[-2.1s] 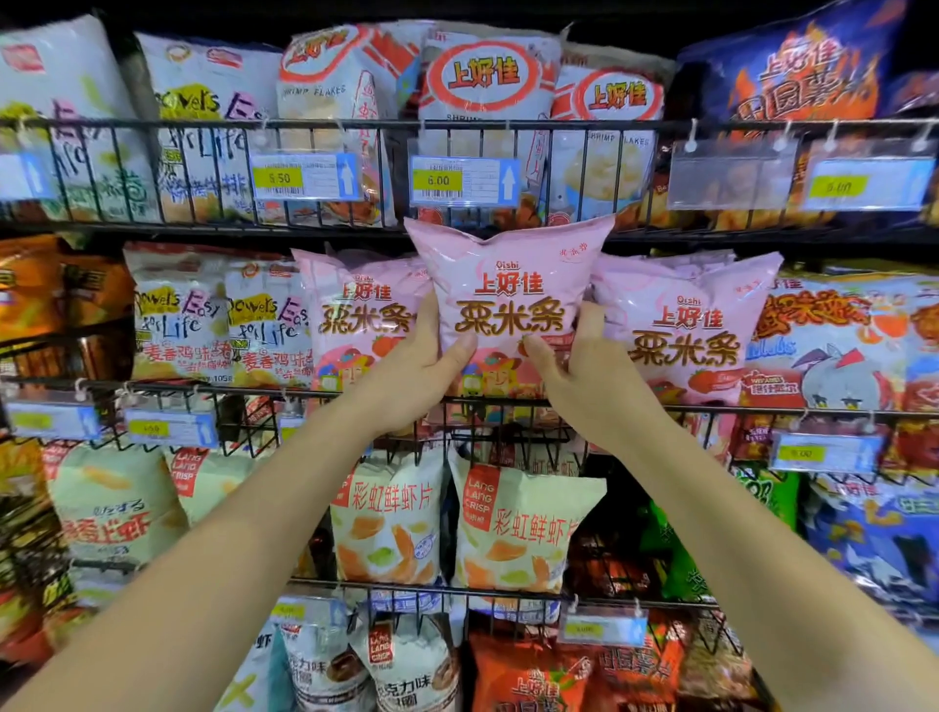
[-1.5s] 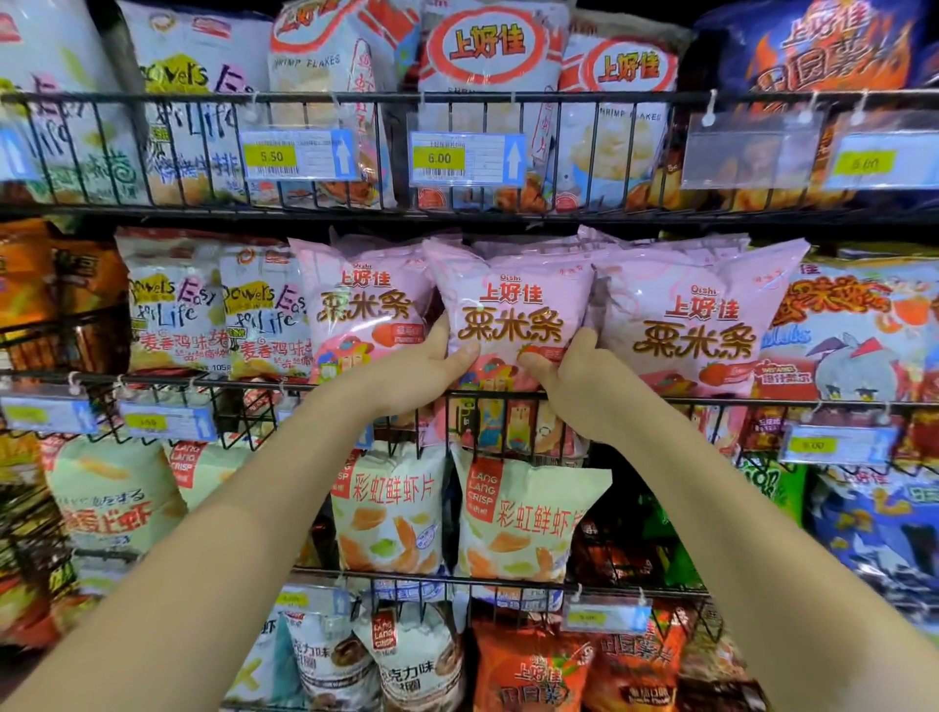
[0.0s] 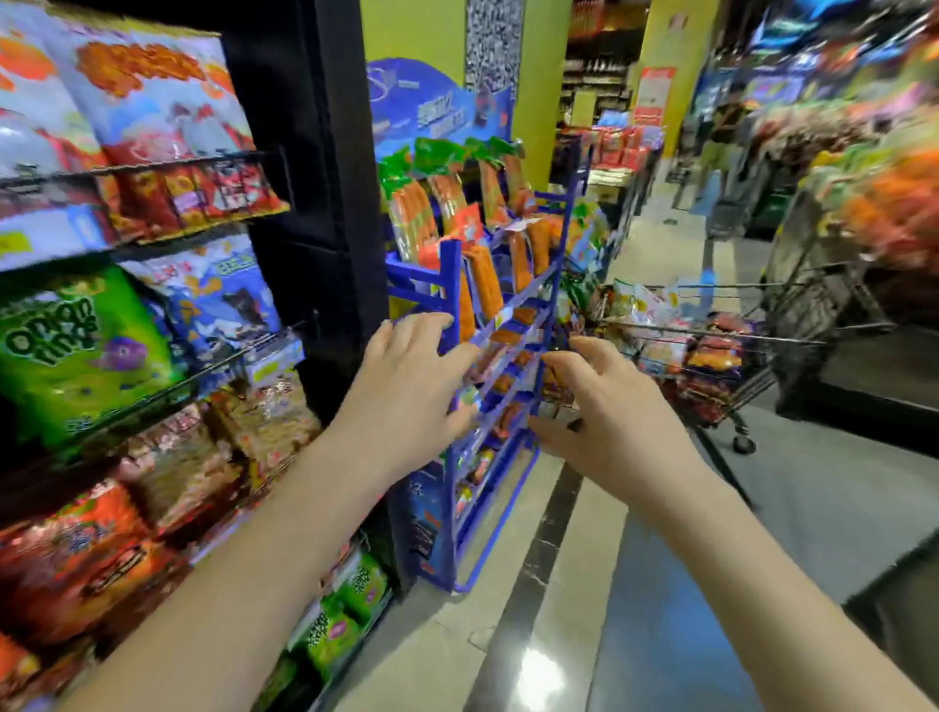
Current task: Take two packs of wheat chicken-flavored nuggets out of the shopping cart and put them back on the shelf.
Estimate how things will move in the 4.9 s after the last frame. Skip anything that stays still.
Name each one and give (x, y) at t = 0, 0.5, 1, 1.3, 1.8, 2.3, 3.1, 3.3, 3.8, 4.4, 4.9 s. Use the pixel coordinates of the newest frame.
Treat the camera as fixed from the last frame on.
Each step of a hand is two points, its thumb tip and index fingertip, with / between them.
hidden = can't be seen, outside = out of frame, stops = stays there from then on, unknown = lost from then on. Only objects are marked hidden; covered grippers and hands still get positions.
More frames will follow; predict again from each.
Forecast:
white wheat chicken nuggets bag: hidden (644, 304) (644, 304) (644, 304) (644, 304) (644, 304) (644, 301) (643, 308) (640, 309) (644, 278) (637, 278)
left hand: (479, 404)/(477, 344) (728, 354)/(727, 316) (701, 305)/(702, 281) (675, 277)/(675, 261) (667, 272)/(670, 258) (662, 277)/(663, 269) (639, 300)/(627, 293) (645, 308)/(631, 303) (643, 308)/(633, 308) (652, 275)/(639, 278) (642, 277)/(635, 278)
right hand: (530, 424)/(546, 359) (776, 363)/(790, 323) (738, 312)/(750, 290) (705, 283)/(718, 268) (691, 275)/(699, 263) (687, 278)/(691, 270) (671, 287)/(675, 283) (673, 291)/(676, 287) (679, 297)/(680, 293) (673, 306)/(679, 318) (661, 304)/(661, 319)

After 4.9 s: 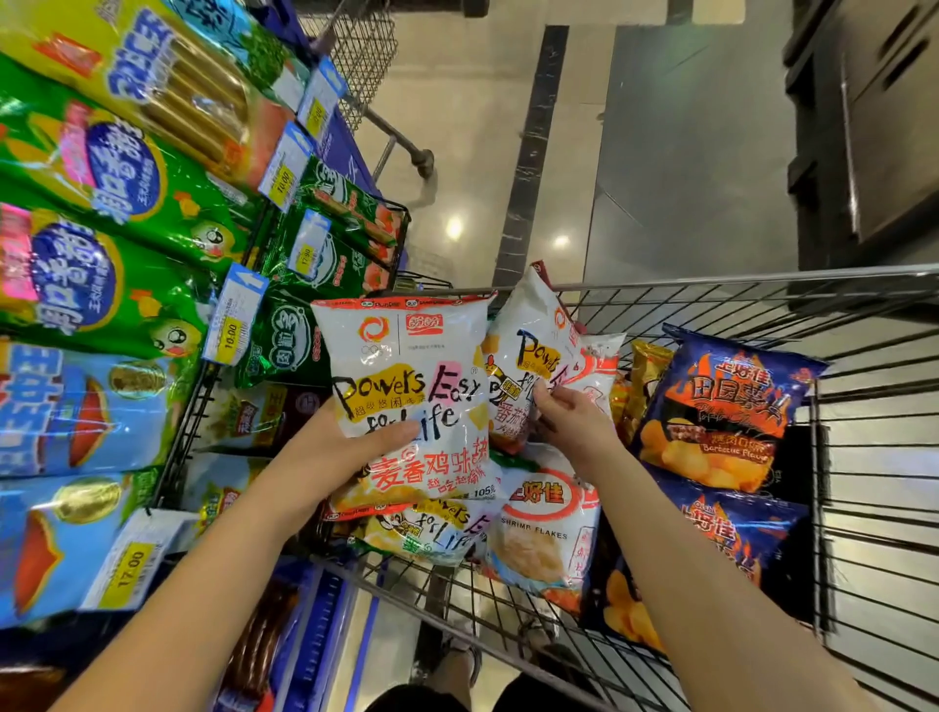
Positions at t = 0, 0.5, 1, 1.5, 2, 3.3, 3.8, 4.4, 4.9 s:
white wheat chicken nuggets bag: (406, 402) (394, 398) (390, 398) (349, 424) (229, 582) hidden hidden hidden hidden
white tomato chicken nuggets bag: (525, 360) (526, 364) (548, 389) (645, 471) (573, 489) hidden hidden hidden hidden
left hand: (414, 431)/(407, 385) (405, 420)/(398, 381) (401, 421)/(389, 369) (309, 447)/(337, 344) (132, 628)/(210, 462) unknown
right hand: (529, 382)/(542, 385) (518, 402)/(529, 395) (531, 430)/(535, 397) (685, 546)/(663, 413) (618, 519)/(591, 446) unknown

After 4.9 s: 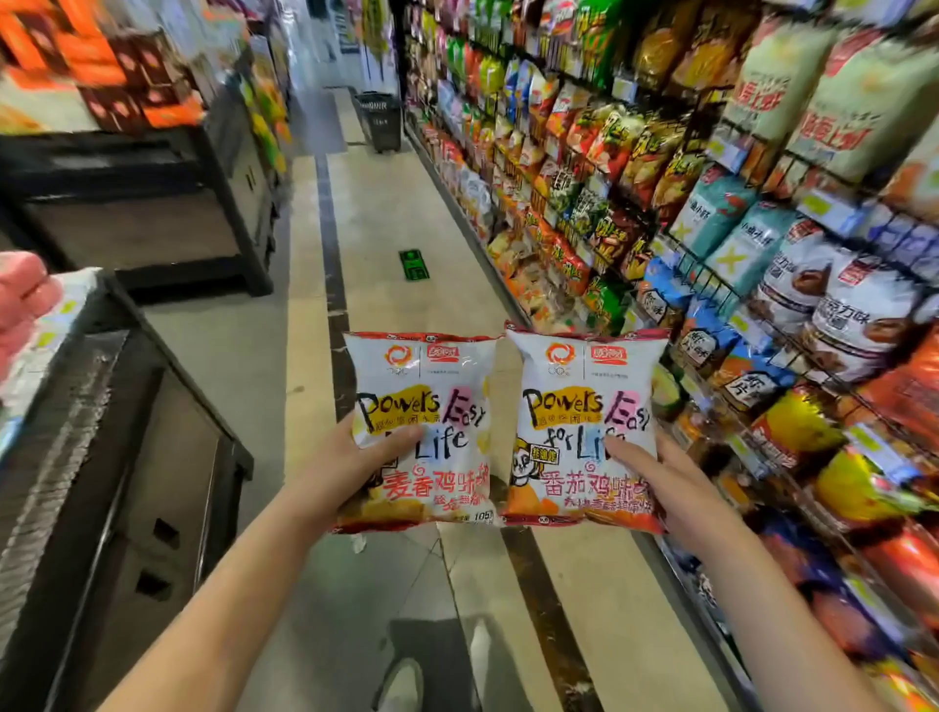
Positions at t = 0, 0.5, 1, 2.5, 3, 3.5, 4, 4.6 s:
white wheat chicken nuggets bag: (421, 430) (476, 265) (627, 160) outside outside outside outside outside
white tomato chicken nuggets bag: (582, 429) (611, 292) (765, 189) outside outside outside outside outside
left hand: (424, 429)/(417, 412) (475, 259)/(478, 255) (630, 155)/(634, 145) outside outside outside outside outside
right hand: (604, 440)/(604, 414) (627, 305)/(646, 289) (778, 194)/(812, 187) outside outside outside outside outside

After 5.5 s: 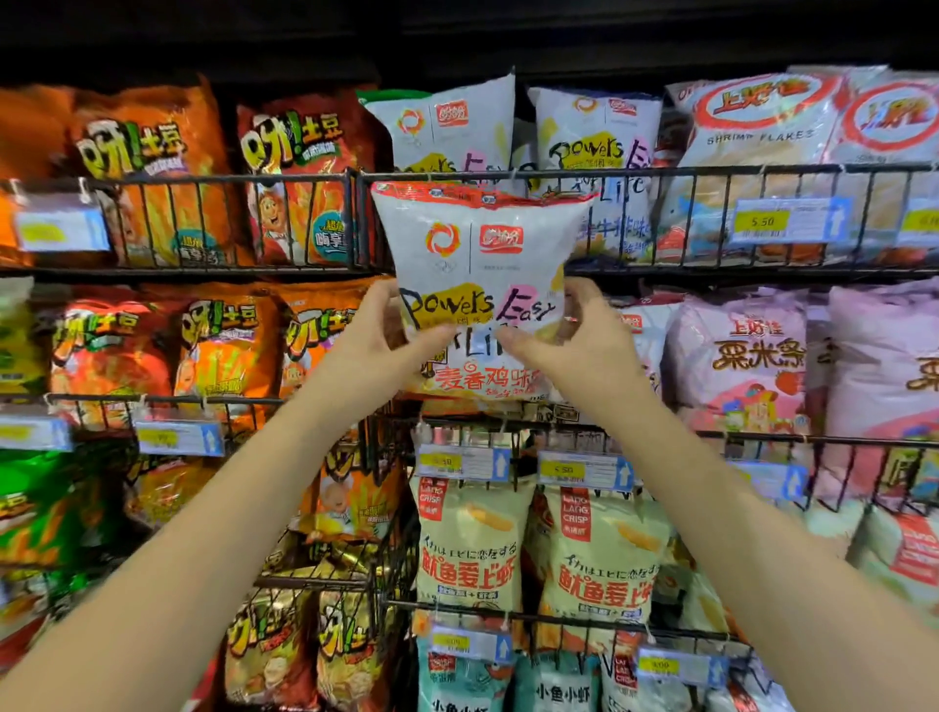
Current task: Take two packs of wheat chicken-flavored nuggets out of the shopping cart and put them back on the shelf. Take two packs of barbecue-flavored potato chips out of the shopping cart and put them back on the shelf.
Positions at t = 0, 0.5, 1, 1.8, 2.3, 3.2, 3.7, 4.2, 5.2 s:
white wheat chicken nuggets bag: (478, 294) (473, 343) (466, 359) (468, 356) (472, 368) hidden hidden hidden hidden
left hand: (453, 325)/(428, 289) (445, 356)/(429, 329) (444, 352)/(397, 329) (460, 380)/(418, 342) (641, 486)/(623, 412) unknown
right hand: (500, 324)/(538, 292) (484, 363)/(515, 330) (476, 372)/(523, 355) (497, 384)/(523, 374) (706, 494)/(724, 417) unknown

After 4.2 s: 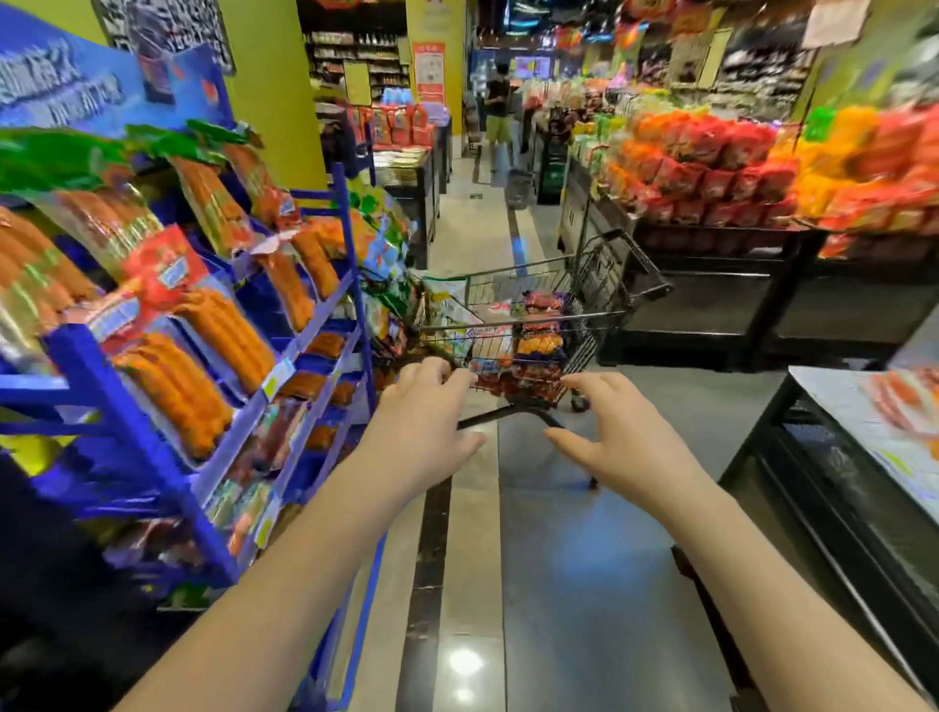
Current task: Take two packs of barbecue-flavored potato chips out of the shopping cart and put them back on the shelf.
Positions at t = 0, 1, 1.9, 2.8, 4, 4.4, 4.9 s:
blue barbecue potato chips bag: (540, 344) (540, 344) (540, 344) (540, 344) (520, 319) (506, 306) (499, 304)
left hand: (488, 431)/(471, 369) (526, 282)/(518, 266) (509, 271)/(508, 263) (537, 326)/(534, 330) (525, 292)/(519, 299) (512, 274)/(503, 288) (505, 271)/(498, 289)
right hand: (548, 428)/(562, 374) (552, 280)/(559, 263) (532, 273)/(540, 269) (547, 305)/(556, 304) (553, 293)/(560, 298) (545, 300)/(560, 306) (537, 299)/(551, 315)

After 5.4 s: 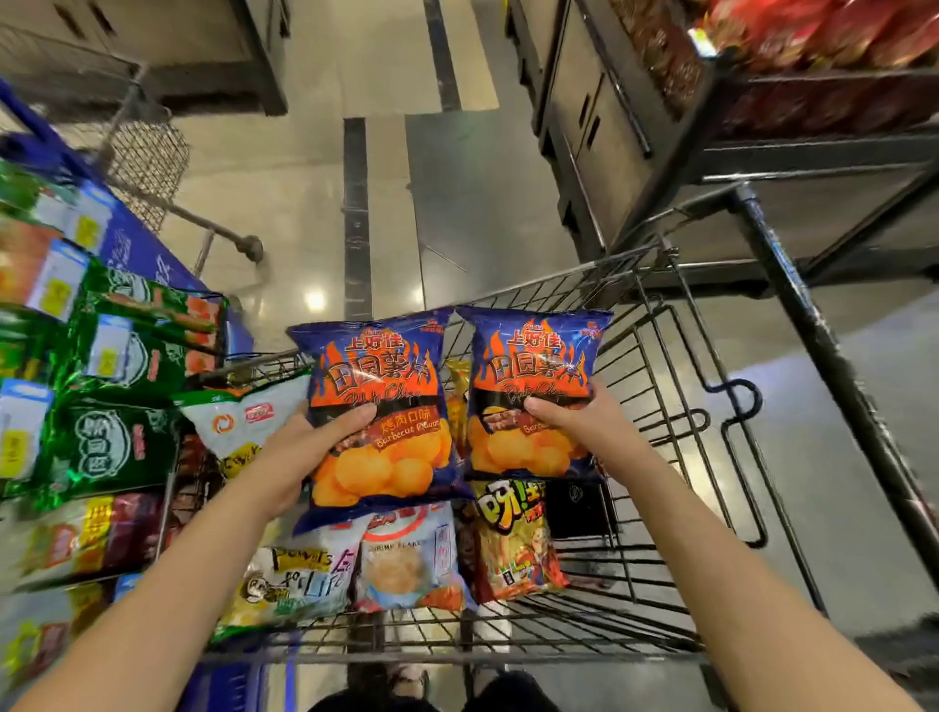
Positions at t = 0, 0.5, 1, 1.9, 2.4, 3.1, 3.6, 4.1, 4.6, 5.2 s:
blue barbecue potato chips bag: (377, 415) (294, 424) (187, 509) hidden hidden hidden hidden hidden hidden hidden
blue barbecue potato chips bag: (531, 392) (543, 395) (457, 388) outside hidden hidden hidden hidden hidden hidden
left hand: (374, 418)/(365, 392) (279, 427)/(287, 356) (170, 516)/(152, 442) unknown
right hand: (524, 409)/(548, 379) (549, 400)/(564, 367) (456, 398)/(469, 352) outside unknown

